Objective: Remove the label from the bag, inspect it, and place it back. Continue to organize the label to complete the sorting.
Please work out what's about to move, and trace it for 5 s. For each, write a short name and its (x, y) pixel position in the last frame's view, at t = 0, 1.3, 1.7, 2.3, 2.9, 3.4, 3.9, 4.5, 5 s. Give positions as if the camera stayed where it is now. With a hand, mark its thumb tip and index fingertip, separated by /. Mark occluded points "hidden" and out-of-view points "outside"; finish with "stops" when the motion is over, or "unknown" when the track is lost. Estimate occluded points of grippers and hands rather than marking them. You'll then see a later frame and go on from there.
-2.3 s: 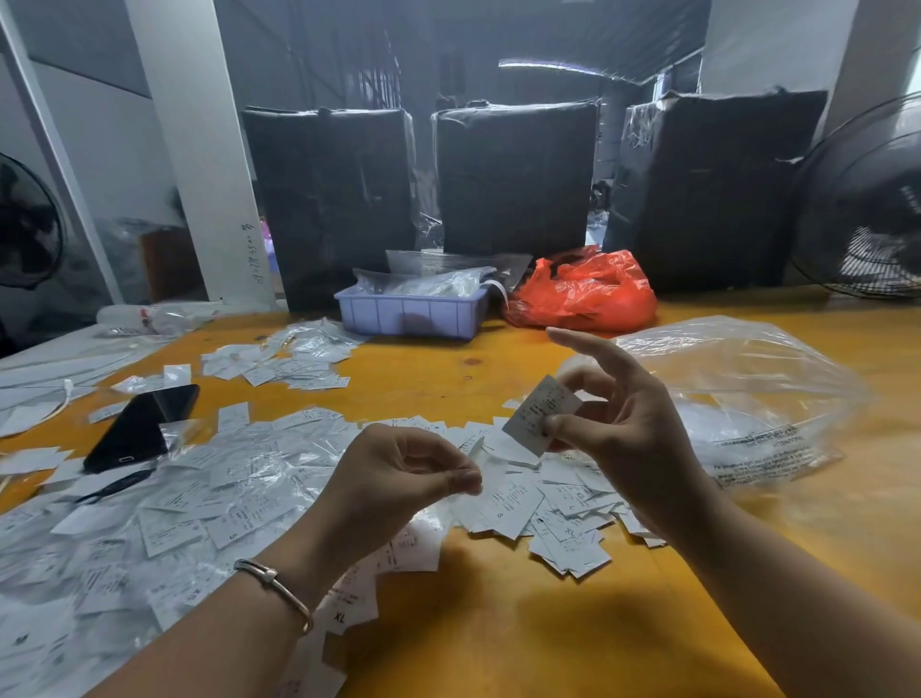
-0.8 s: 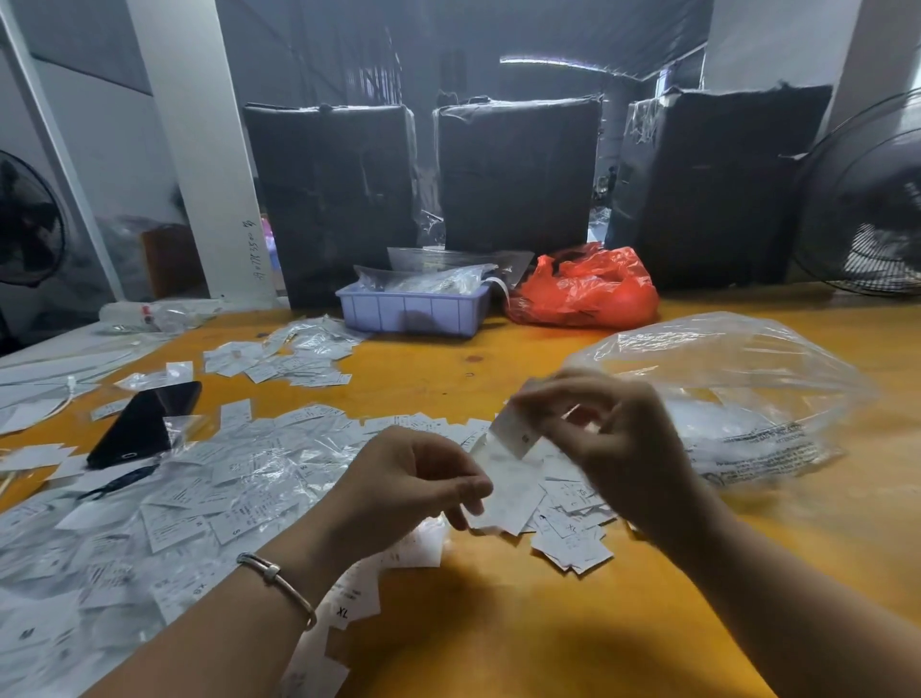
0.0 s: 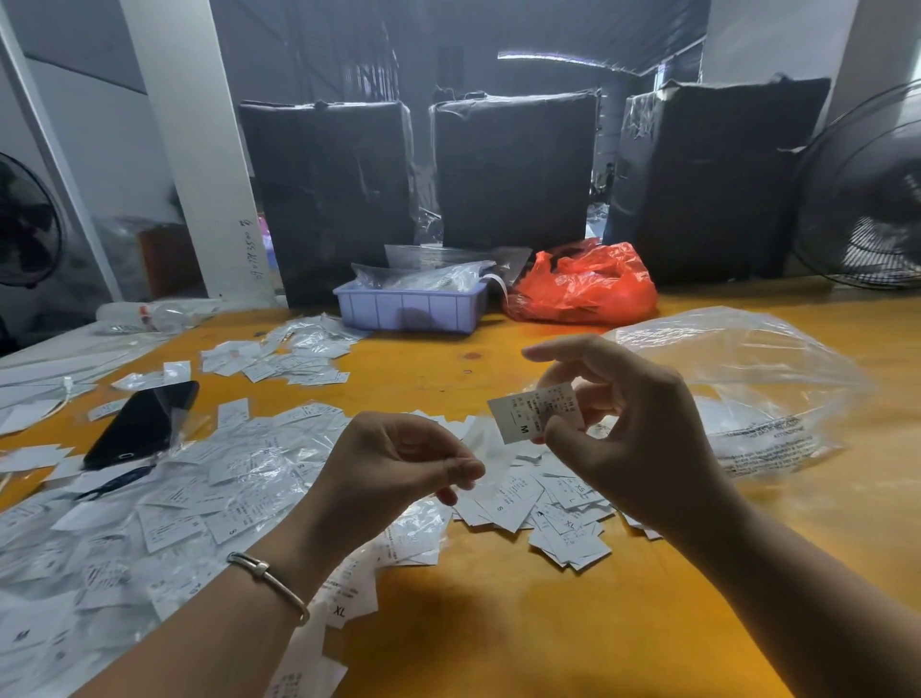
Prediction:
white printed size label: (535, 413) (493, 447) (468, 484) hidden hidden hidden hidden hidden hidden
white printed size label: hidden hidden hidden hidden hidden (507, 497) (502, 499) (518, 448) (545, 413)
small clear plastic sleeve: (484, 450) (483, 462) (466, 487) hidden hidden hidden hidden hidden hidden
small clear plastic sleeve: hidden hidden hidden hidden (565, 418) (453, 443) (454, 440) (463, 451) (462, 451)
left hand: (481, 470)/(479, 466) (485, 464)/(486, 464) (482, 471)/(486, 470) (347, 451)/(354, 475) (449, 459)/(459, 430) (446, 452)/(450, 437) (449, 460)/(444, 411) (458, 462)/(444, 440) (454, 464)/(459, 455)
right hand: (537, 414)/(527, 345) (524, 424)/(512, 418) (509, 450)/(485, 454) (677, 420)/(673, 405) (571, 411)/(579, 437) (515, 460)/(501, 447) (499, 510)/(500, 475) (520, 451)/(528, 436) (551, 404)/(546, 397)

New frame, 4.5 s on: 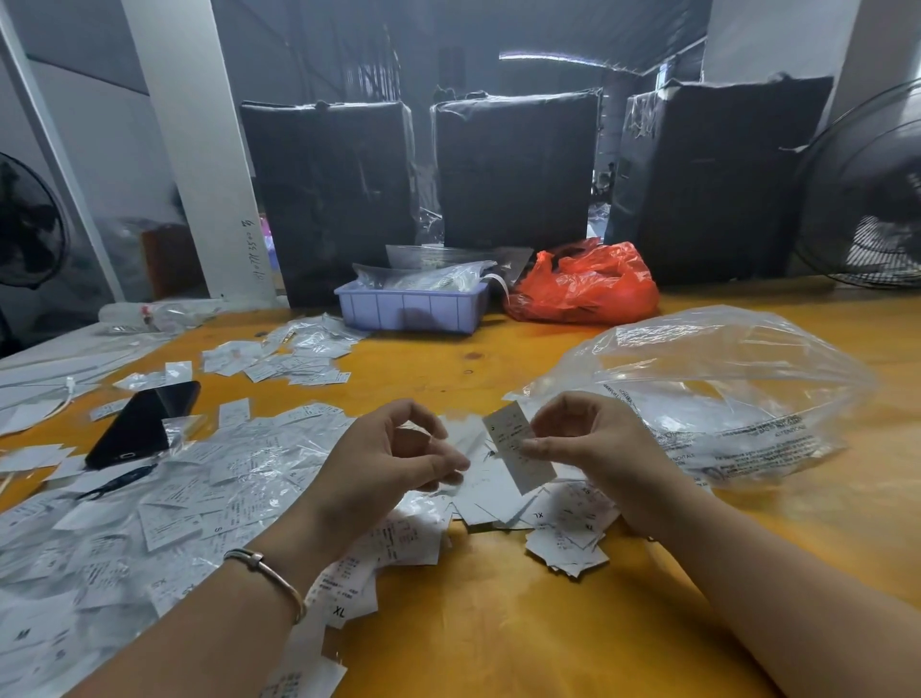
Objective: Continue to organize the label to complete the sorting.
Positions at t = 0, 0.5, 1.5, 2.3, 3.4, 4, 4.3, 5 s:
white printed size label: (518, 448) (546, 413) (533, 422) (532, 430) (494, 455) (483, 474) (489, 481) (477, 519)
small clear plastic sleeve: (463, 450) (462, 451) (475, 451) (475, 451) (481, 463) (480, 476) (486, 484) (476, 523)
left hand: (458, 461)/(445, 440) (455, 464)/(459, 455) (475, 468)/(471, 451) (475, 468)/(474, 453) (481, 471)/(482, 461) (483, 484)/(482, 448) (485, 500)/(488, 451) (489, 498)/(497, 446)
right hand: (521, 450)/(529, 436) (551, 403)/(546, 397) (521, 416)/(508, 411) (518, 423)/(509, 421) (508, 429)/(514, 422) (510, 431)/(501, 420) (514, 439)/(514, 424) (493, 464)/(493, 455)

